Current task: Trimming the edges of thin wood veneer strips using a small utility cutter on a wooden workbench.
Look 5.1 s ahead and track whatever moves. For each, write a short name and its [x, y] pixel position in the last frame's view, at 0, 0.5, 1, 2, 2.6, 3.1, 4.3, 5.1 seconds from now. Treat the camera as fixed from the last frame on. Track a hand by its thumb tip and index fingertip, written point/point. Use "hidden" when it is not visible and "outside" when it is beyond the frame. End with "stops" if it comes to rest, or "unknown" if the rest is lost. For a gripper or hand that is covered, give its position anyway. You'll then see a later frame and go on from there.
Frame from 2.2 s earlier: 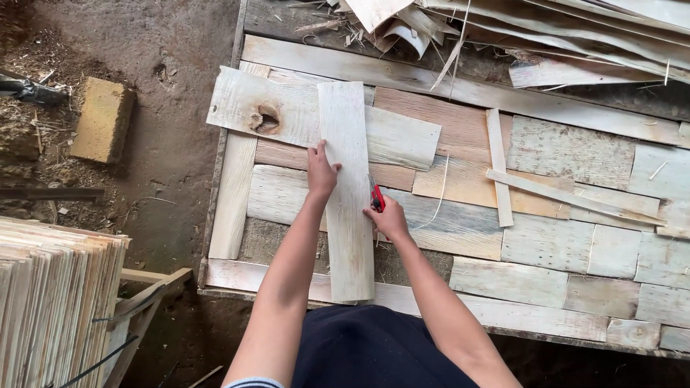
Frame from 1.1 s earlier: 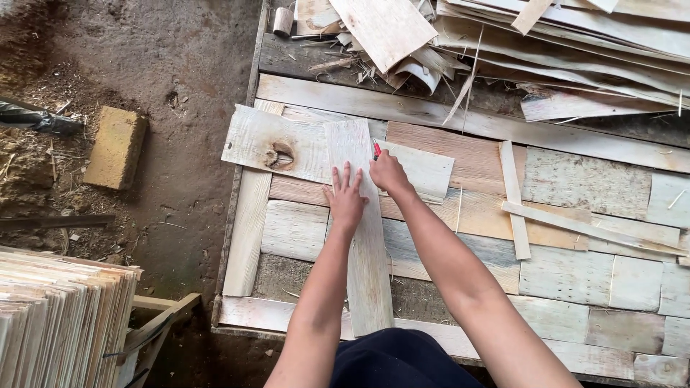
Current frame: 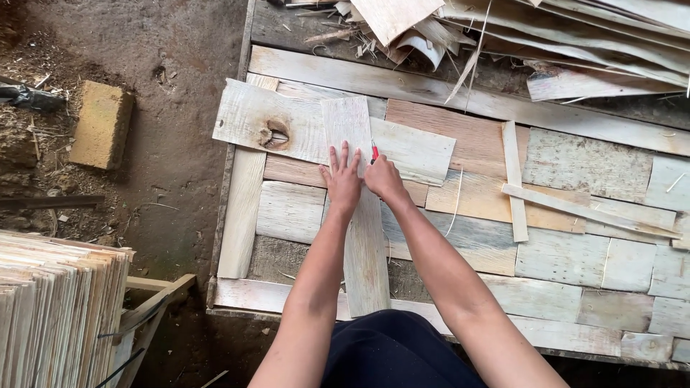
red utility cutter: [375, 155] [376, 169] [378, 171] [381, 186] [380, 185] [381, 198] [381, 214] [383, 234]
left hand: [364, 183]/[359, 151] [365, 183]/[359, 151] [366, 188]/[362, 160] [367, 191]/[364, 164] [368, 205]/[366, 174] [367, 204]/[366, 174] [373, 225]/[370, 197] [372, 234]/[370, 205]
right hand: [369, 165]/[378, 165] [371, 178]/[381, 180] [373, 180]/[380, 183] [374, 193]/[382, 194] [376, 193]/[385, 191] [376, 207]/[385, 206] [380, 222]/[386, 221] [378, 244]/[387, 240]

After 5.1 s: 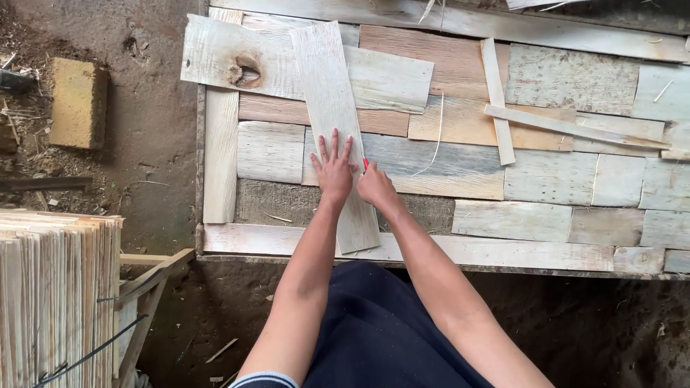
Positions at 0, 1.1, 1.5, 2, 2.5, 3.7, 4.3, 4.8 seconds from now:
red utility cutter: [367, 165] [371, 186] [371, 190] [374, 206] [377, 215] [386, 252] [392, 271] [390, 222]
left hand: [355, 167]/[350, 137] [359, 186]/[353, 159] [363, 200]/[357, 172] [363, 201]/[357, 173] [367, 217]/[363, 189] [368, 217]/[364, 190] [369, 217]/[365, 188] [365, 226]/[362, 198]
right hand: [362, 175]/[371, 172] [365, 197]/[376, 193] [365, 202]/[376, 197] [370, 218]/[379, 213] [370, 230]/[380, 222] [382, 264]/[388, 260] [388, 283]/[395, 280] [377, 230]/[385, 229]

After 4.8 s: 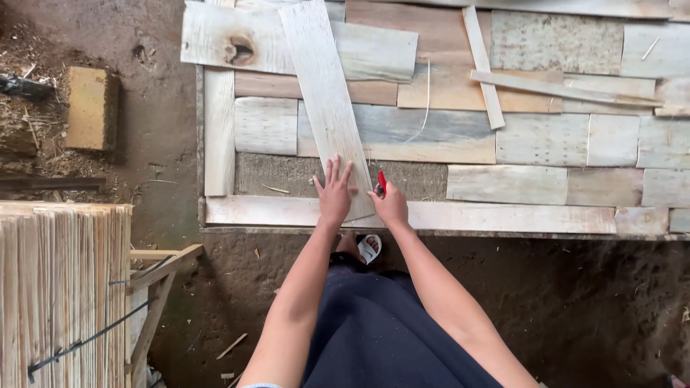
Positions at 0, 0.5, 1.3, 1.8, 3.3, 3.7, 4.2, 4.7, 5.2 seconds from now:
long pale veneer strip: [328, 111] [328, 109] [327, 110] [332, 115] [334, 132] [342, 75] [348, 114] [337, 107] [329, 95]
red utility cutter: [381, 184] [412, 169] [477, 141] [435, 124] [415, 167] [404, 155] [396, 148] [382, 127] [362, 76]
long straight veneer sliver: hidden [372, 125] [477, 65] [540, 42] stops
thin curved veneer sliver: [427, 109] [427, 109] [427, 109] [430, 104] [455, 92] stops
left hand: [357, 191]/[352, 162] [356, 190]/[351, 161] [353, 188]/[350, 162] [333, 162]/[322, 150] [336, 132]/[331, 131] [320, 105]/[318, 106] [340, 129]/[322, 112] [331, 117]/[312, 102] [350, 116]/[342, 83]
right hand: [368, 193]/[376, 193] [400, 179]/[401, 176] [462, 125]/[469, 133] [417, 134]/[424, 137] [406, 179]/[398, 173] [382, 167]/[383, 160] [380, 163]/[383, 153] [369, 140]/[372, 134] [354, 79]/[359, 84]

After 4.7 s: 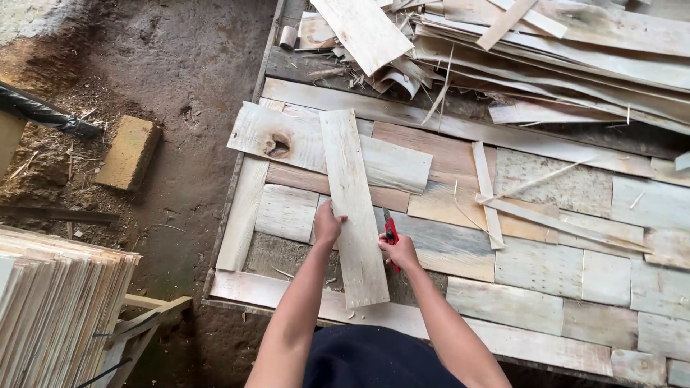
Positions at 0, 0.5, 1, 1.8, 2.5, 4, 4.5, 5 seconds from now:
red utility cutter: [391, 233] [380, 190] [366, 172] [368, 198] [370, 197] [375, 212] [371, 201] [372, 213]
left hand: [346, 216]/[332, 199] [364, 220]/[361, 190] [363, 222]/[359, 194] [360, 211]/[361, 194] [363, 221]/[361, 192] [364, 222]/[363, 200] stops
right hand: [378, 243]/[381, 237] [373, 192]/[377, 195] [362, 180]/[369, 180] [363, 207]/[371, 207] [365, 204]/[371, 209] [370, 217]/[374, 226] [364, 207]/[371, 213] [365, 221]/[373, 225]

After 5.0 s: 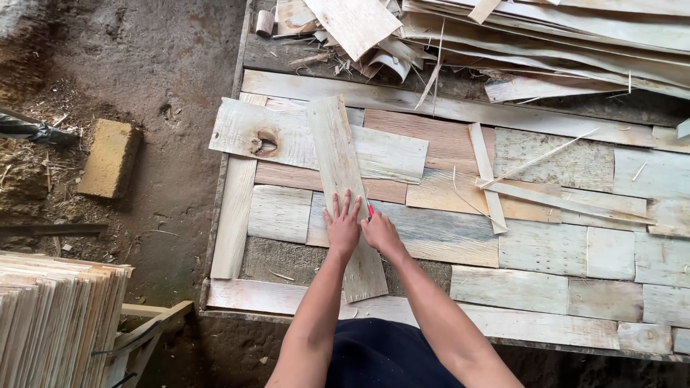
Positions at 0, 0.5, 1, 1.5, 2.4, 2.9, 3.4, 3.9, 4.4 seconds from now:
red utility cutter: [371, 211] [372, 218] [374, 221] [375, 227] [383, 233] [374, 217] [376, 228] [378, 247] [380, 251]
left hand: [360, 225]/[360, 199] [360, 226]/[359, 199] [364, 235]/[361, 209] [366, 247]/[365, 221] [368, 251]/[365, 221] [368, 252]/[364, 222] [366, 251]/[365, 222] [367, 252]/[364, 222] [367, 261]/[367, 234]
right hand: [364, 221]/[372, 224] [362, 229]/[372, 232] [366, 232]/[374, 234] [365, 239]/[374, 240] [377, 239]/[379, 248] [367, 224]/[375, 227] [369, 237]/[376, 240] [370, 259]/[379, 261] [372, 262]/[381, 263]

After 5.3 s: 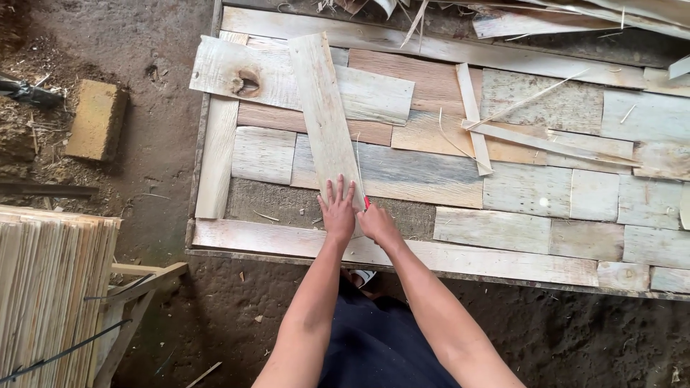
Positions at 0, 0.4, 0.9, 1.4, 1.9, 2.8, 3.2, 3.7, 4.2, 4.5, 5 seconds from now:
long pale veneer strip: [331, 137] [331, 137] [331, 136] [331, 135] [332, 137] [330, 136] [330, 135] [333, 136] [335, 140] [336, 142] [346, 137]
red utility cutter: [368, 203] [371, 216] [375, 228] [384, 246] [369, 181] [354, 136] [353, 144] [363, 183] [388, 196] [403, 203] [440, 242]
short thin veneer sliver: [358, 164] [358, 164] [358, 164] [358, 164] [358, 164] [358, 164] [358, 164] [358, 164] [358, 164] [400, 192] [523, 154]
left hand: [356, 212]/[353, 183] [358, 212]/[353, 184] [357, 210]/[354, 183] [357, 211]/[354, 183] [359, 213]/[354, 184] [357, 208]/[354, 181] [357, 209]/[354, 182] [356, 210]/[354, 183] [338, 205]/[318, 188] [337, 201]/[321, 191] [349, 202]/[346, 193]
right hand: [357, 213]/[369, 217] [364, 225]/[371, 230] [370, 238]/[377, 240] [380, 254]/[384, 259] [365, 188]/[372, 192] [349, 145]/[357, 148] [345, 155]/[355, 159] [355, 189]/[361, 194] [381, 205]/[386, 208] [394, 215]/[395, 218] [434, 228]/[430, 236]

